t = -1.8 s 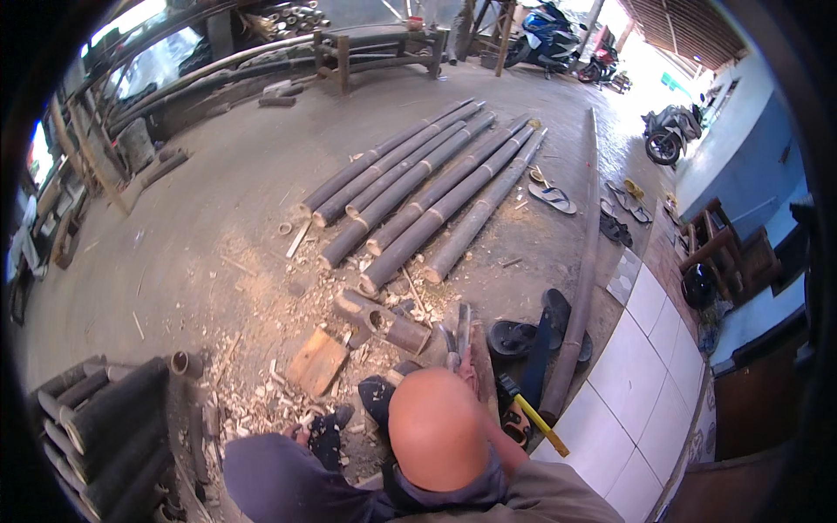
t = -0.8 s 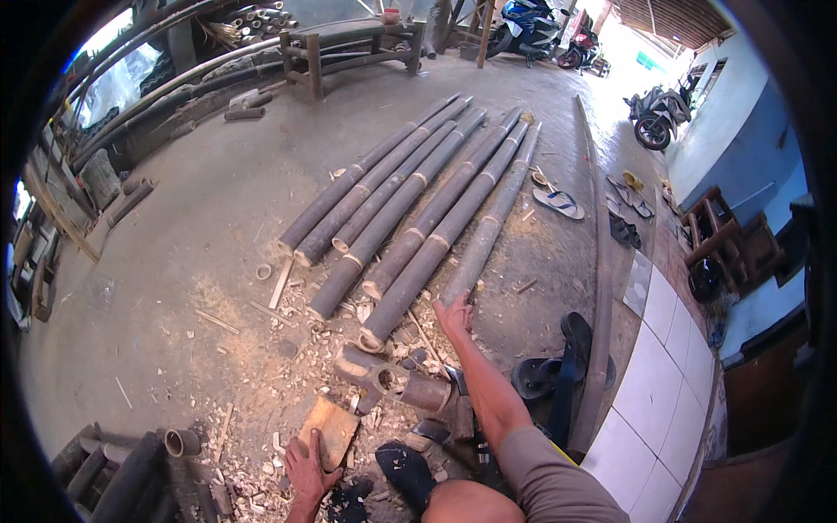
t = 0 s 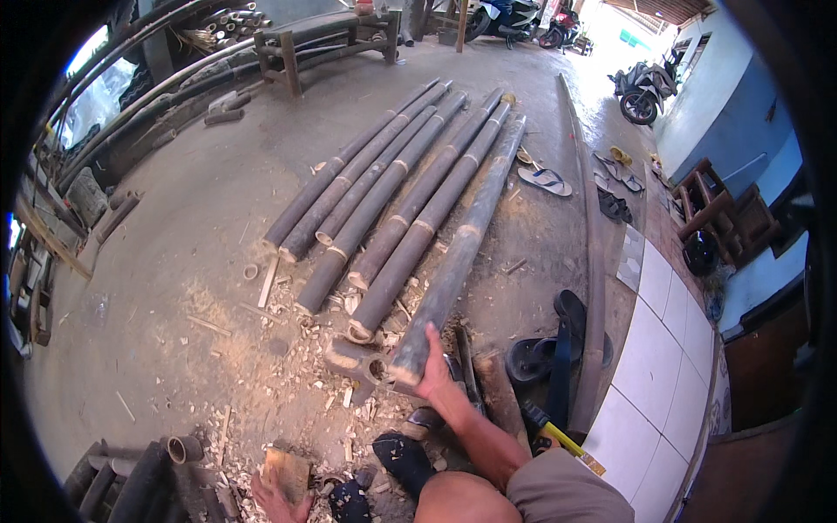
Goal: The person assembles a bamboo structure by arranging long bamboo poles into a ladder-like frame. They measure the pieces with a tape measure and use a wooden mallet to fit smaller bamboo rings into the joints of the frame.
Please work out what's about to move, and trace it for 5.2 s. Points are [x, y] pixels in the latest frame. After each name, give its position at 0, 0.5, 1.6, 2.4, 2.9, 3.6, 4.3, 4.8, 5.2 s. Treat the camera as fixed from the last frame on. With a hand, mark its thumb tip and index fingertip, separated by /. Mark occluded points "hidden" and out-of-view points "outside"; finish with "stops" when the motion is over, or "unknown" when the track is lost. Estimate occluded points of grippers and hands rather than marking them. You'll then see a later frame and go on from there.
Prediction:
grey-green bamboo pole: [467, 242] [435, 284] [439, 260] [443, 262] [440, 262] [439, 262] [437, 265] [436, 270] [445, 271]
left hand: [309, 498]/[269, 469] [380, 456]/[354, 419] [375, 448]/[349, 419] [379, 451]/[352, 420] [378, 450]/[350, 419] [380, 451]/[352, 420] [380, 451]/[351, 421] [388, 455]/[362, 421] [395, 459]/[368, 426]
right hand: [429, 323]/[404, 334] [385, 401]/[373, 404] [371, 282]/[397, 272] [386, 273]/[390, 287] [378, 285]/[413, 288] [374, 299]/[413, 276] [378, 288]/[422, 268] [373, 310]/[383, 285] [373, 312]/[383, 289]

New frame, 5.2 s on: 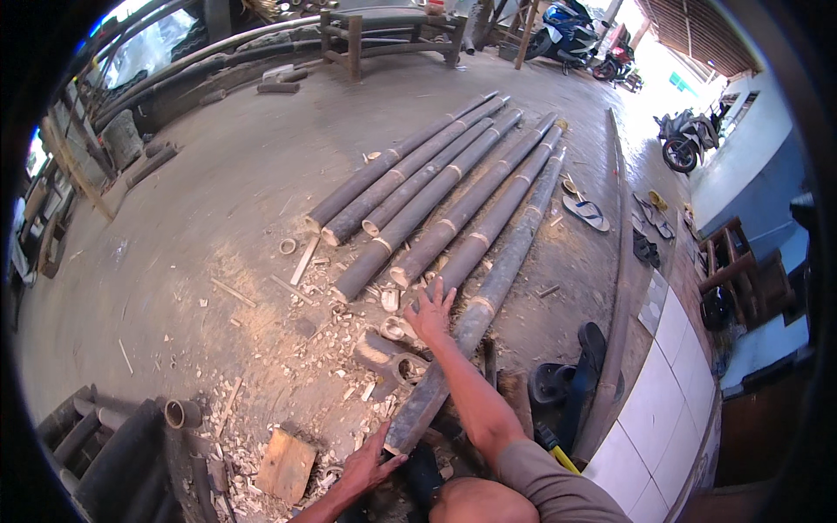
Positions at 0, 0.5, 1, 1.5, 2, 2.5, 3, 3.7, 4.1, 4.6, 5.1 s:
right hand: [405, 310]/[419, 289] [403, 309]/[430, 279] [401, 328]/[411, 297] [414, 317]/[426, 292] [403, 316]/[414, 293] [411, 323]/[424, 314] [417, 327]/[428, 317] [409, 318]/[419, 304] [400, 319]/[407, 302] [400, 308]/[406, 295] [439, 333]/[448, 313]

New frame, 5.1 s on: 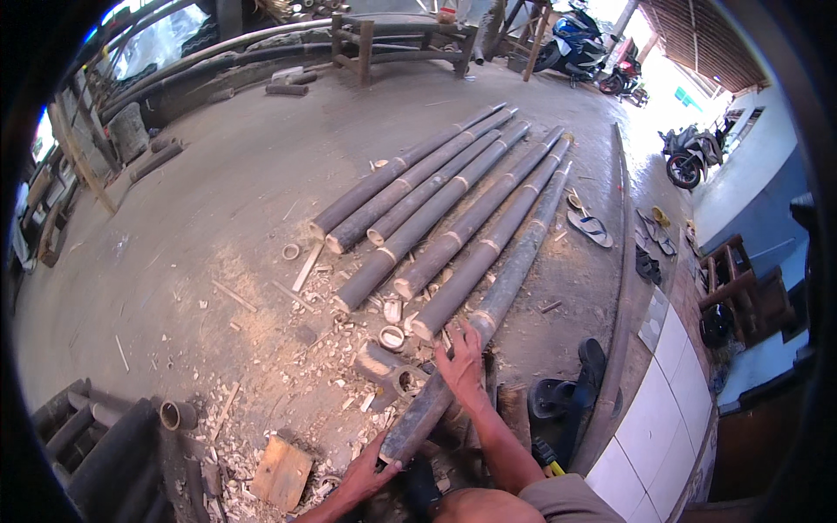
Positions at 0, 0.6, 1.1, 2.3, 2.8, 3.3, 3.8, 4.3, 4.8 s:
grey-green bamboo pole: [498, 295] [495, 292] [480, 299] [473, 307] [469, 308] stops
short notched bamboo piece: [404, 378] [404, 378] [404, 378] [404, 378] [393, 378] [386, 375] [391, 380] stops
left hand: [403, 465]/[382, 433] [391, 458]/[368, 423] [379, 449]/[355, 414] [380, 445]/[354, 418] [351, 423]/[367, 435] [367, 435]/[348, 422] [368, 436]/[347, 420] [370, 437]/[347, 421] [367, 439]/[353, 428]
right hand: [441, 346]/[451, 327] [441, 348]/[459, 325] [429, 374]/[454, 348] [423, 384]/[451, 361] [419, 420]/[432, 388] [413, 401]/[432, 377] [410, 400]/[427, 375] [408, 395]/[427, 371] [412, 386]/[428, 366]

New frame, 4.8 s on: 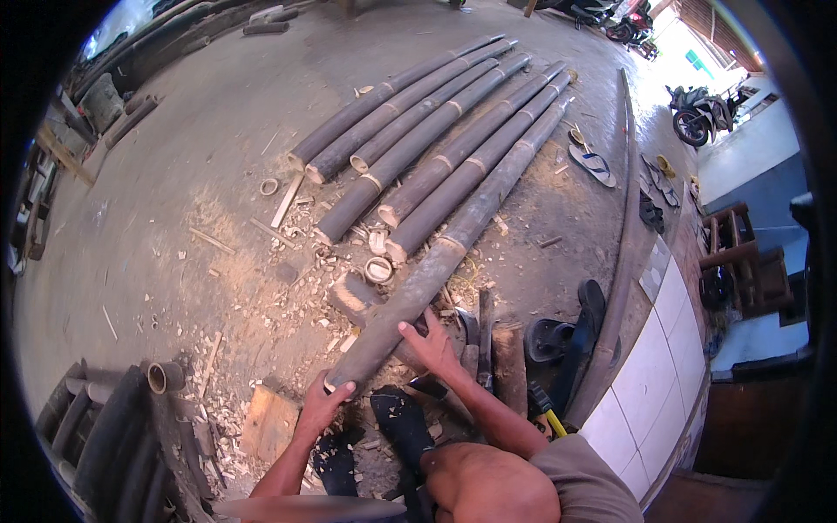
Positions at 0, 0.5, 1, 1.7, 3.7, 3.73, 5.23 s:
grey-green bamboo pole: [455, 241] [454, 247] [512, 207] [514, 201] stops
flat wooden block: [269, 424] [269, 424] [269, 424] [281, 505] hidden hidden outside
black sandal: [548, 340] [548, 340] hidden hidden [602, 308] [603, 309] [590, 309]
left hand: [354, 383]/[340, 372] [362, 397]/[338, 378] [342, 393]/[310, 355] [314, 512]/[266, 490] [352, 459]/[337, 438] [353, 459]/[338, 439] outside
right hand: [400, 324]/[418, 302] [419, 297]/[428, 295] [496, 223]/[498, 226] [481, 273]/[497, 247] [621, 332]/[630, 327] [621, 334]/[630, 328] [416, 429]/[410, 412]

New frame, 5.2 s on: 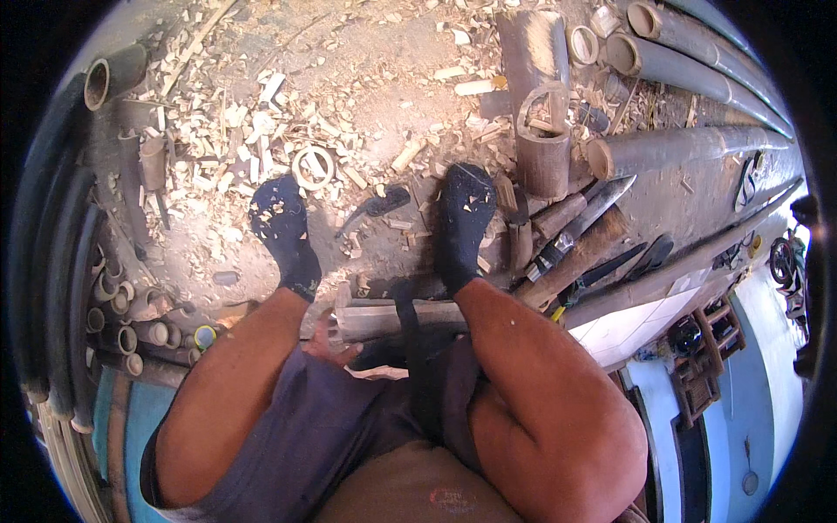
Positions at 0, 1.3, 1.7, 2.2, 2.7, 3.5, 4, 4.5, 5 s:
ladder-like bamboo frame: [46, 196] [46, 196] [46, 196] hidden hidden hidden hidden hidden outside
left hand: [353, 344]/[336, 320] [282, 295]/[269, 275] [48, 345]/[45, 362] unknown
right hand: [446, 219]/[452, 195] [516, 296]/[523, 273] [522, 226]/[530, 201] [475, 203]/[488, 154] [189, 127]/[170, 47] unknown

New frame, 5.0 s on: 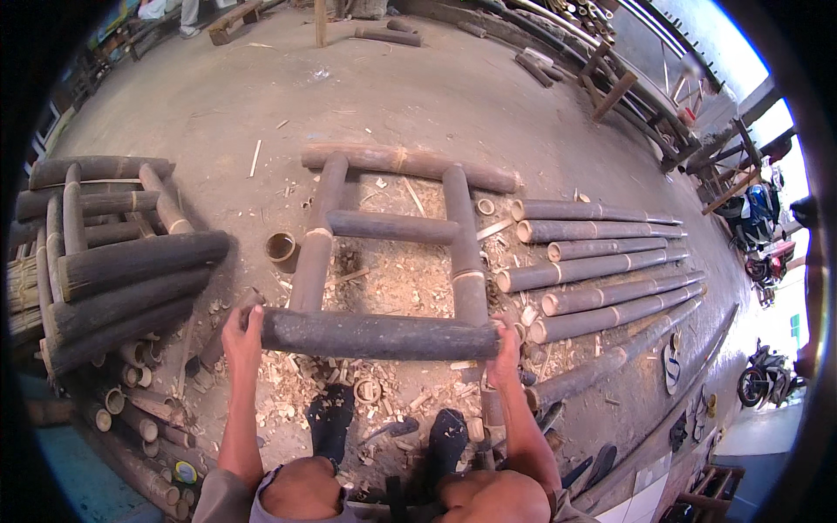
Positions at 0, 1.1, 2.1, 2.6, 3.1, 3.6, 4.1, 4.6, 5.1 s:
ladder-like bamboo frame: [392, 230] [374, 248] [398, 279] [411, 270] [418, 272] [424, 250] stops
left hand: [258, 308]/[253, 307] [237, 313]/[233, 313] [274, 353]/[269, 348] [298, 353]/[293, 345] [298, 346]/[297, 344] [304, 318]/[301, 315] [285, 347]/[269, 331] [331, 343]/[302, 321] [334, 396]/[330, 372]
right hand: [501, 330]/[493, 317] [468, 361]/[464, 350] [482, 389]/[482, 380] [495, 367]/[496, 358] [497, 369]/[500, 365] [494, 351]/[501, 345] [439, 381]/[438, 337] [449, 370]/[450, 322] [442, 374]/[442, 332]

